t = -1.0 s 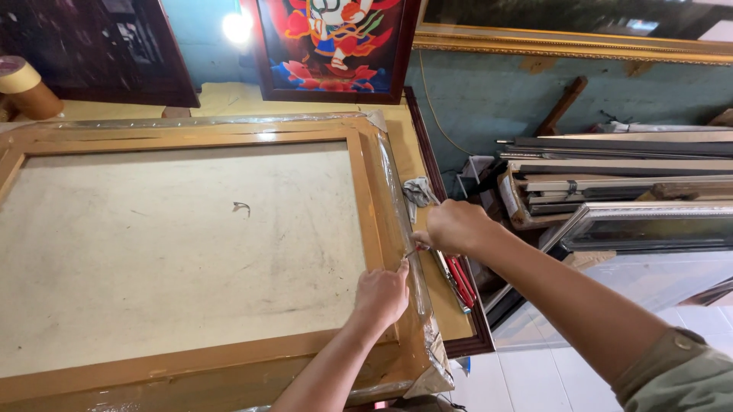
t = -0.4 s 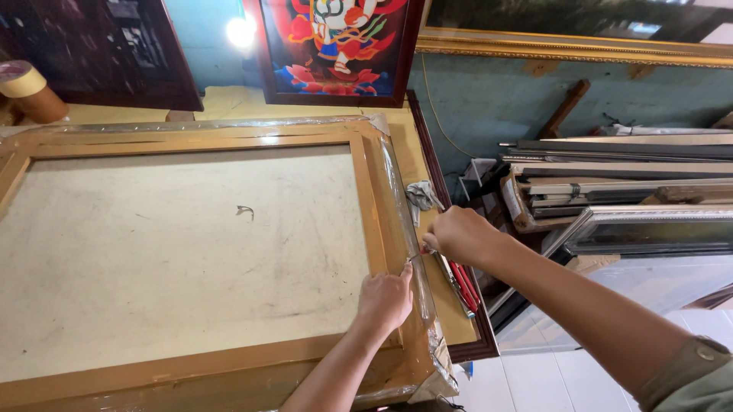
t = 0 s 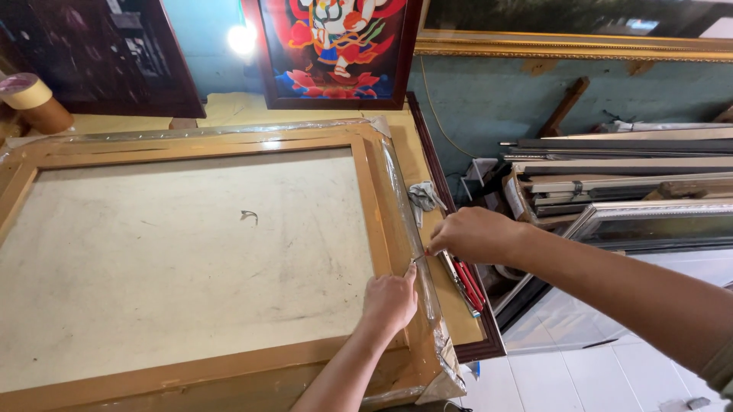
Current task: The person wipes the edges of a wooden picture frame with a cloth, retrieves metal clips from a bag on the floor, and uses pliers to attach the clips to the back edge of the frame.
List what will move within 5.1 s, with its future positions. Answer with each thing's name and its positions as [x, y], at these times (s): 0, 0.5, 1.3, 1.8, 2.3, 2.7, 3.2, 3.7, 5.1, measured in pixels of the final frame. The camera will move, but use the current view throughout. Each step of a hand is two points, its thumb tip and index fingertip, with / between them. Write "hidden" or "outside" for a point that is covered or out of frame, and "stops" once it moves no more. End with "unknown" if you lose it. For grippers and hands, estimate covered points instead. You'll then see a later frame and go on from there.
right hand: [452, 239]/[435, 251] [451, 249]/[423, 228] [430, 236]/[441, 245] [432, 243]/[427, 245] [447, 246]/[432, 250] [458, 246]/[438, 237] [442, 247]/[431, 223] [444, 252]/[436, 225] [451, 247]/[436, 249]

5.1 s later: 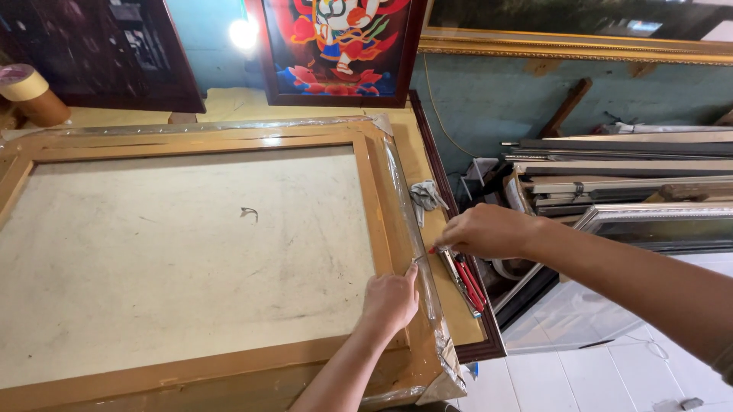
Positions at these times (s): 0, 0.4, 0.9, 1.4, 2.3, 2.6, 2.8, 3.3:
right hand: [453, 247]/[437, 249] [459, 249]/[433, 222] [440, 228]/[454, 240] [439, 243]/[429, 244] [437, 231]/[461, 248] [457, 241]/[436, 247] [449, 244]/[442, 240] [466, 235]/[443, 244]

